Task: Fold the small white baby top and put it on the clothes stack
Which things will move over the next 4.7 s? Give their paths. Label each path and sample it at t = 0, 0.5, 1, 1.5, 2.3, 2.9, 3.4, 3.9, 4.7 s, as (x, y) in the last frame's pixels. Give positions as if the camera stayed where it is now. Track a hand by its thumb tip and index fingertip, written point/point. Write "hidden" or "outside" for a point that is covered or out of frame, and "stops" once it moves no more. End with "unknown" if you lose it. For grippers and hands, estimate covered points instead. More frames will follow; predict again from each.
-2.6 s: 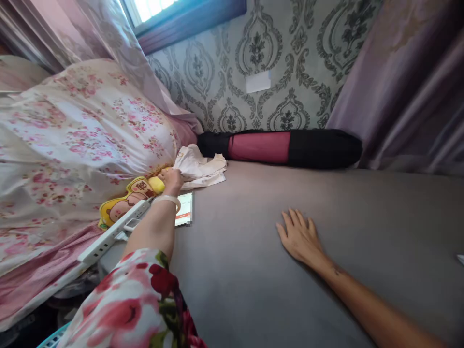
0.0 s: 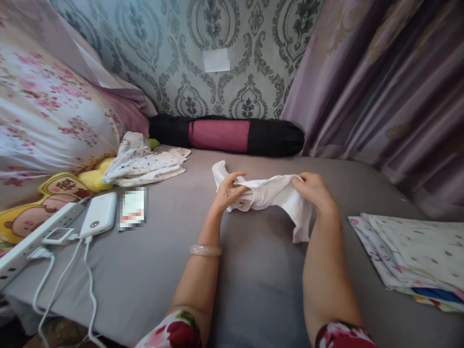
small white baby top: (267, 193) (262, 199) (261, 192) (263, 192) (260, 189) (251, 188) (254, 214) (254, 213) (261, 154)
right hand: (293, 178)/(292, 183) (269, 186)/(260, 178) (273, 181)/(271, 180) (279, 179)/(278, 181) (279, 175)/(278, 173) (323, 140)/(305, 146) (288, 170)/(291, 173) (291, 176)/(292, 177) (316, 108)/(313, 113)

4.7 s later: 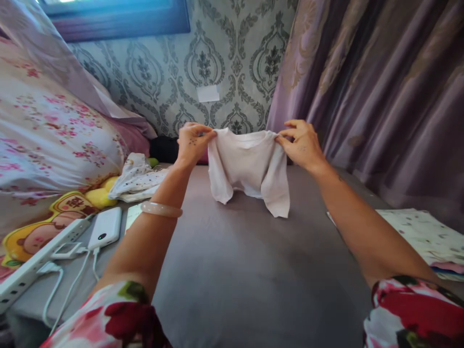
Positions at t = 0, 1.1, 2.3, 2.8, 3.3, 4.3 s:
small white baby top: (246, 164) (243, 175) (244, 231) (244, 237) (244, 238) (241, 222)
right hand: (279, 130)/(279, 133) (279, 137)/(273, 139) (266, 188)/(265, 190) (262, 195)/(262, 197) (256, 195)/(256, 195) (255, 182)/(255, 182)

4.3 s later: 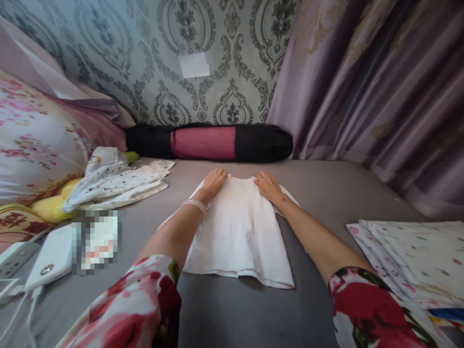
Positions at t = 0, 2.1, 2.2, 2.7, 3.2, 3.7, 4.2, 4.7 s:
small white baby top: (238, 230) hidden (238, 218) (238, 219) (237, 220) stops

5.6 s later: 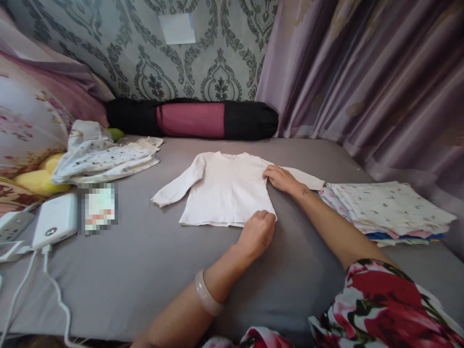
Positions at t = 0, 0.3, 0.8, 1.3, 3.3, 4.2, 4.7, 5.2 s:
left hand: (272, 222)/(275, 223) (281, 229)/(277, 231) (263, 215)/(252, 198) (267, 217)/(258, 200) (147, 170)/(149, 169) (150, 160)/(139, 154) (191, 179)/(187, 184) (195, 181)/(189, 184)
right hand: (270, 176)/(263, 179) (267, 175)/(263, 180) (236, 168)/(241, 159) (238, 160)/(247, 154) (203, 164)/(202, 160) (187, 165)/(198, 159) (200, 168)/(204, 160) (176, 226)/(182, 210)

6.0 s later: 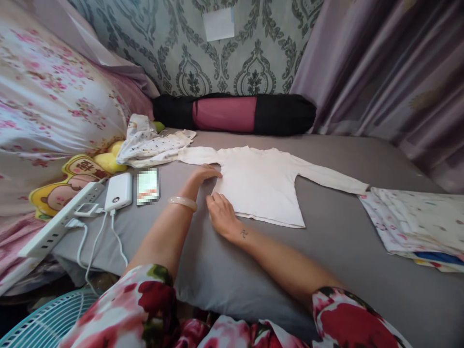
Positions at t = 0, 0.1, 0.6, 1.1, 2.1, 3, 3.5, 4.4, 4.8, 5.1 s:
left hand: (223, 177)/(217, 176) (222, 178)/(216, 176) (230, 179)/(230, 169) (281, 203)/(279, 191) (263, 185)/(266, 180) (241, 211)/(240, 184) (253, 187)/(255, 182) (276, 191)/(267, 181) stops
right hand: (214, 206)/(208, 205) (211, 209)/(207, 208) (242, 181)/(235, 183) (299, 177)/(290, 175) (266, 171)/(268, 164) (258, 217)/(251, 200) (268, 188)/(267, 178) (279, 162)/(281, 156) (294, 161)/(290, 155) (327, 174)/(321, 168)

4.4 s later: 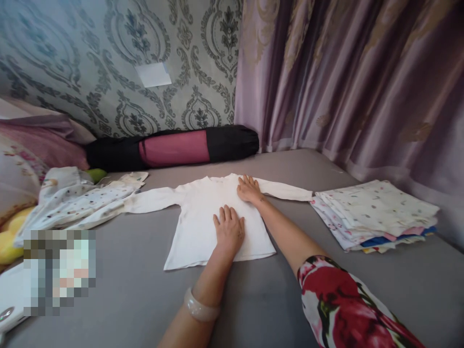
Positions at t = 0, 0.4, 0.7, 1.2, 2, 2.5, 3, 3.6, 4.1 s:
left hand: (241, 218)/(232, 209) (241, 218)/(233, 209) (241, 219)/(233, 209) (241, 218)/(234, 212) (254, 191)/(250, 181) (262, 196)/(250, 179) (262, 198)/(250, 177) (205, 192)/(204, 184) (206, 198)/(208, 181)
right hand: (239, 186)/(240, 178) (251, 182)/(247, 176) (280, 187)/(276, 183) (295, 186)/(293, 185) (300, 177)/(296, 179) (282, 157)/(281, 155) (254, 155)/(255, 156) (222, 169)/(220, 169) (208, 190)/(208, 191)

